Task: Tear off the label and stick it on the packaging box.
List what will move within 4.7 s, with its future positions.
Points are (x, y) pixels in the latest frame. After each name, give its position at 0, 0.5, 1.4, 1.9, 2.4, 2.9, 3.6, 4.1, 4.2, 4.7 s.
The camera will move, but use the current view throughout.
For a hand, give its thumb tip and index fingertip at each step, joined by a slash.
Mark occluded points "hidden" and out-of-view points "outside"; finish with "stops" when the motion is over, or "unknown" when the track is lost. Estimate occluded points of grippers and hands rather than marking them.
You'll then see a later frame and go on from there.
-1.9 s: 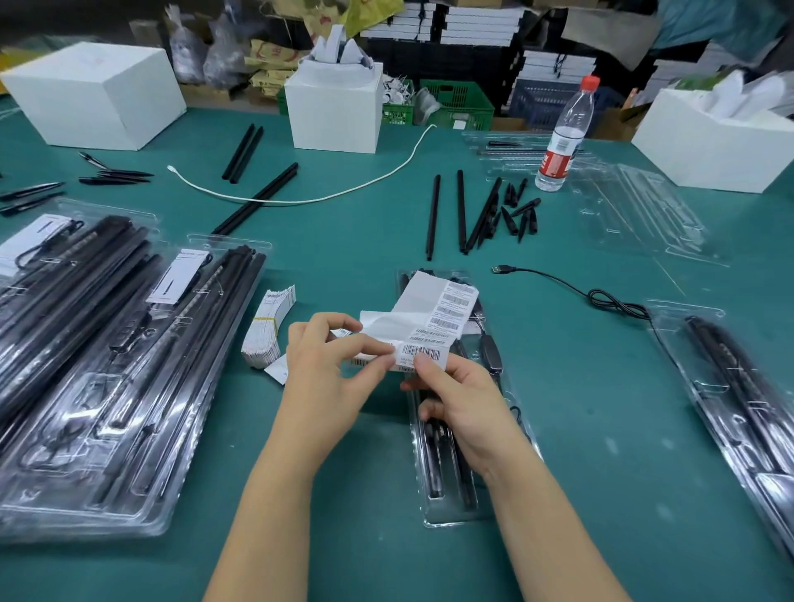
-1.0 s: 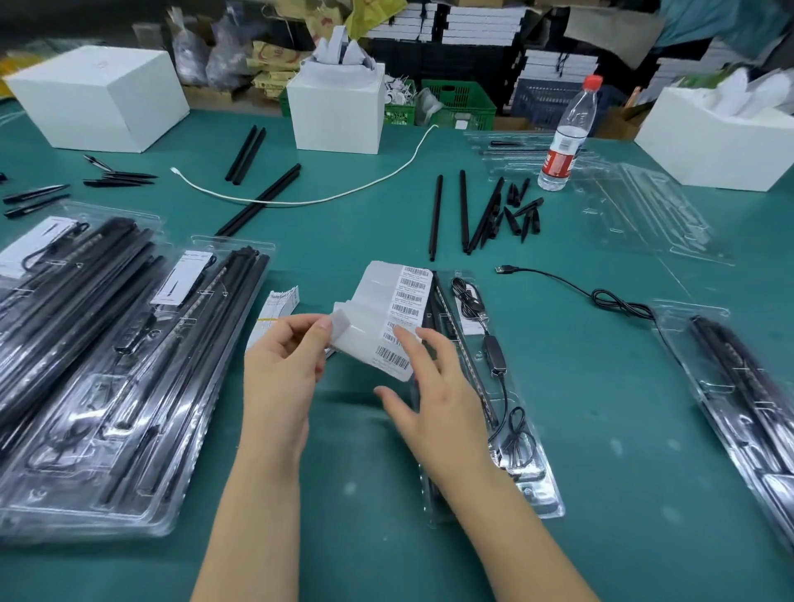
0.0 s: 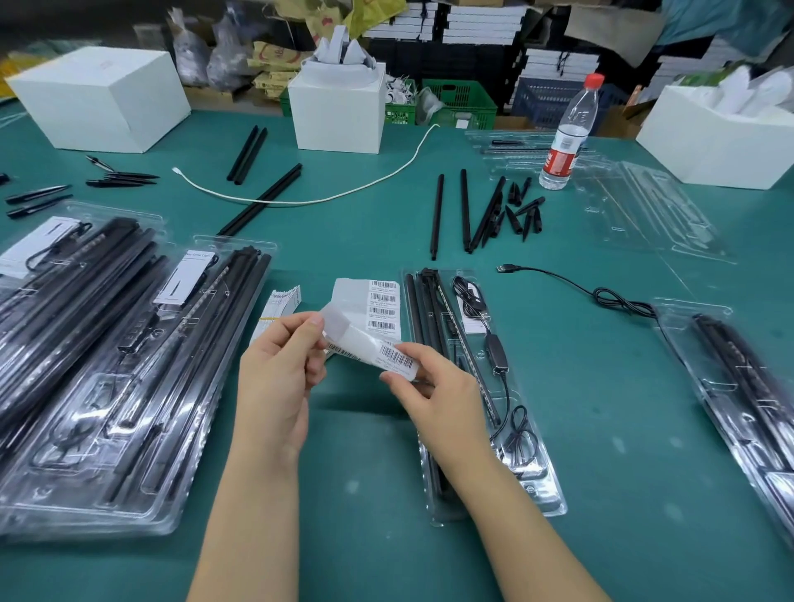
barcode label sheet: (368, 326) (356, 337) stops
small barcode sticker: (333, 320) (292, 294) (418, 355) (413, 351) (406, 366) (409, 369) (523, 433) stops
left hand: (317, 316)/(323, 318) (281, 305)/(288, 305) (412, 360)/(401, 351) (394, 343)/(389, 322) (401, 350)/(402, 328) (410, 350)/(410, 349) (527, 433)/(529, 421) (527, 441)/(525, 429) stops
right hand: (386, 375)/(394, 345) (367, 402)/(373, 351) (426, 348)/(419, 359) (416, 356)/(416, 365) (417, 355)/(403, 365) (413, 380)/(414, 374) (520, 485)/(515, 392) (529, 457)/(515, 396) stops

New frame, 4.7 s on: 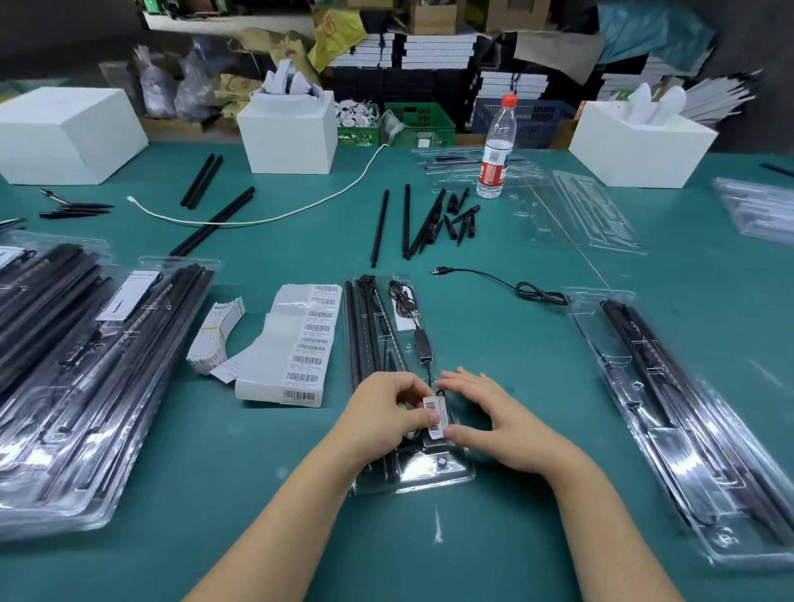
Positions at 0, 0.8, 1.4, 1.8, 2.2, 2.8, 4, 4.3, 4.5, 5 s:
clear blister pack of black rods: (398, 379) (398, 379) (398, 379) (398, 379) (398, 379) (398, 379) (398, 379) (409, 361) (421, 361) (477, 367)
left hand: (440, 416)/(435, 404) (443, 421)/(446, 389) (442, 404)/(429, 379) (456, 438)/(433, 381) (448, 384)/(416, 373) (458, 439)/(424, 377) (358, 356)/(346, 366) (387, 321)/(389, 316) (433, 337)/(444, 310) (478, 356)/(478, 332)
right hand: (441, 430)/(434, 381) (437, 429)/(433, 379) (451, 429)/(436, 374) (464, 427)/(433, 375) (481, 422)/(439, 376) (475, 417)/(436, 379) (447, 404)/(435, 379) (440, 405)/(440, 377) (446, 382)/(433, 365) (502, 351)/(487, 331)

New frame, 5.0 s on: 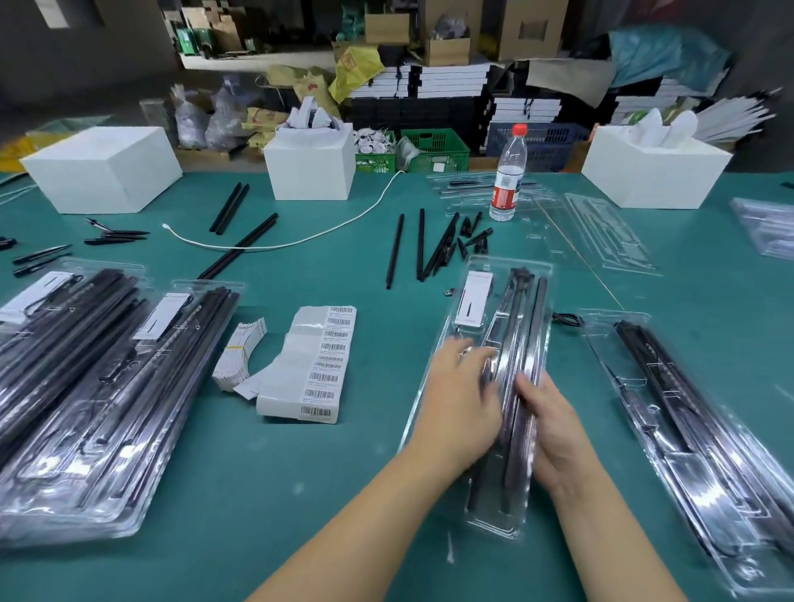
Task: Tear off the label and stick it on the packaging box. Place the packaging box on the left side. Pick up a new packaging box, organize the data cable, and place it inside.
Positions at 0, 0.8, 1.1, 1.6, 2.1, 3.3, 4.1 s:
clear blister pack of black rods: (489, 387) (184, 353) (144, 387) (145, 395) (125, 402) stops
clear blister pack of black rods: (695, 434) (695, 434) (695, 434) (695, 434) (695, 434) (525, 488) (504, 479)
black USB cable: (564, 319) (564, 319) (564, 319) (564, 319) (564, 319) (429, 342) (425, 353)
left hand: (488, 377)/(488, 353) (156, 331)/(158, 296) (120, 361)/(122, 335) (224, 363)/(194, 322) (193, 368)/(166, 330) (370, 375)/(375, 346) (433, 360)/(422, 343)
right hand: (512, 372)/(498, 352) (478, 396)/(471, 383) (476, 403)/(467, 398) (478, 404)/(465, 400) (480, 405)/(466, 402) (446, 453)/(469, 398) (450, 408)/(469, 371)

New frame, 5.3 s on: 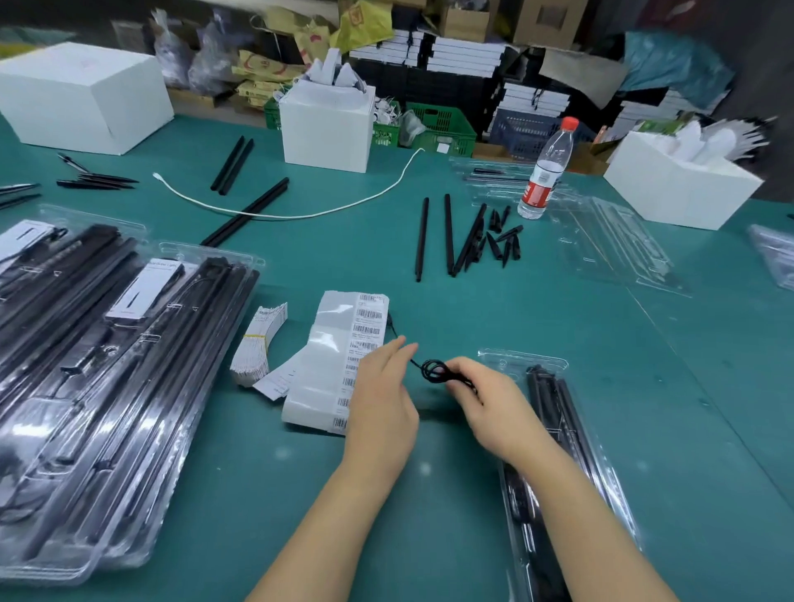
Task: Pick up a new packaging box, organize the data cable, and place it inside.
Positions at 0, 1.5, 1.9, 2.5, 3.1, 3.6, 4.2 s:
black USB cable: (442, 372) (489, 363) (502, 358) (498, 362) (475, 365) stops
left hand: (391, 378)/(409, 345) (459, 387)/(481, 355) (472, 400)/(471, 375) (446, 362)/(440, 360) (457, 378)/(462, 353) (471, 385)/(477, 359) (475, 382)/(483, 366)
right hand: (449, 380)/(437, 377) (478, 369)/(464, 357) (495, 364)/(482, 358) (488, 363)/(474, 361) (468, 375)/(459, 358) (477, 375)/(467, 361) (480, 371)/(469, 364)

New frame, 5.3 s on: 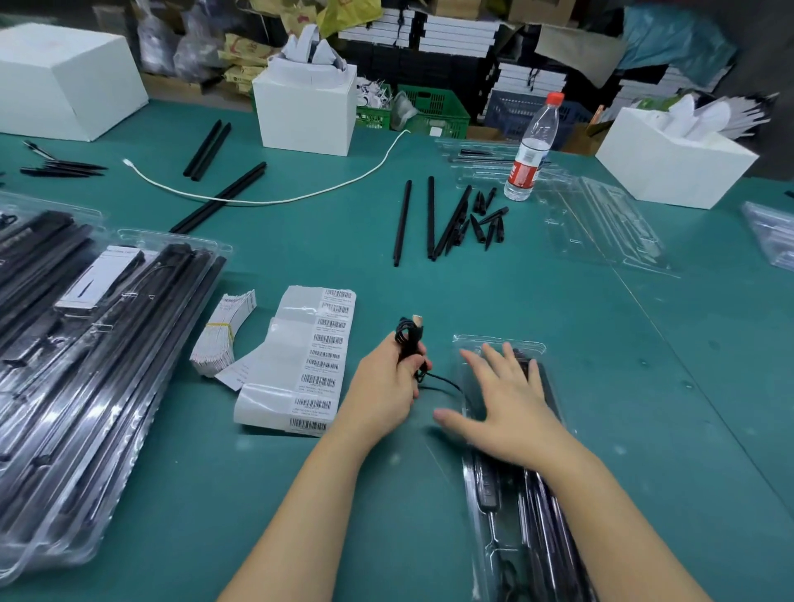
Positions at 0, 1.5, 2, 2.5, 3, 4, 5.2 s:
clear blister pack of black rods: (520, 469) (534, 507) (571, 525) (573, 518) (571, 516) (569, 509) (567, 505)
black USB cable: (411, 346) (442, 412) (453, 439) (449, 441) (461, 434) (475, 423) (478, 424)
left hand: (412, 354)/(422, 354) (403, 397)/(415, 391) (383, 426)/(416, 416) (396, 428)/(421, 421) (419, 405)/(421, 419) (464, 413)/(465, 414) (448, 401)/(468, 399)
right hand: (438, 408)/(463, 348) (444, 431)/(481, 365) (467, 441)/(463, 376) (465, 438)/(464, 377) (479, 437)/(466, 377) stops

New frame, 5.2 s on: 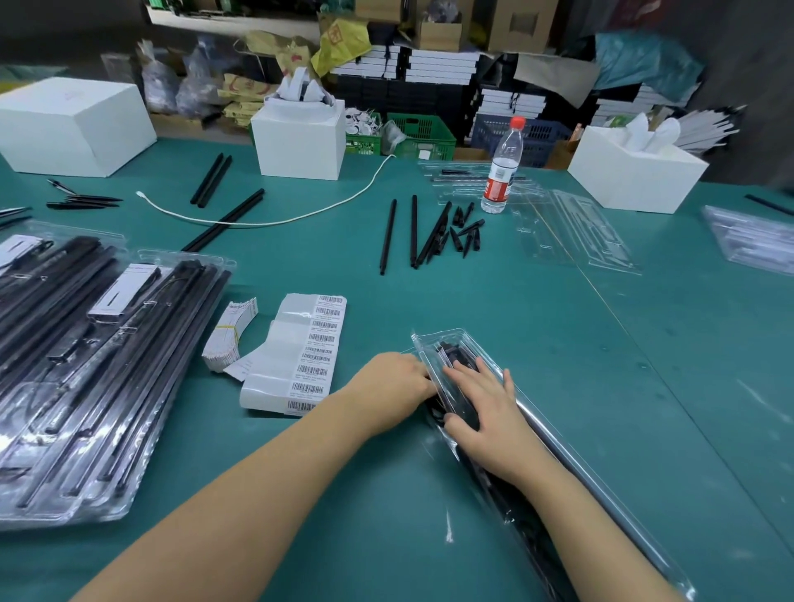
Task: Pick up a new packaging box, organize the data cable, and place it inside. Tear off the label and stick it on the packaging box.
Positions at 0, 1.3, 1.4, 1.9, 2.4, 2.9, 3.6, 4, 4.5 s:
small white paper card: hidden hidden hidden hidden hidden hidden (346, 323) (401, 402) (418, 399)
left hand: (426, 384)/(444, 383) (419, 428)/(428, 392) (425, 428)/(428, 391) (304, 336)/(315, 340) (258, 355)/(254, 352) (265, 350)/(252, 344) (337, 308)/(334, 316) (391, 397)/(389, 389) (411, 394)/(408, 390)

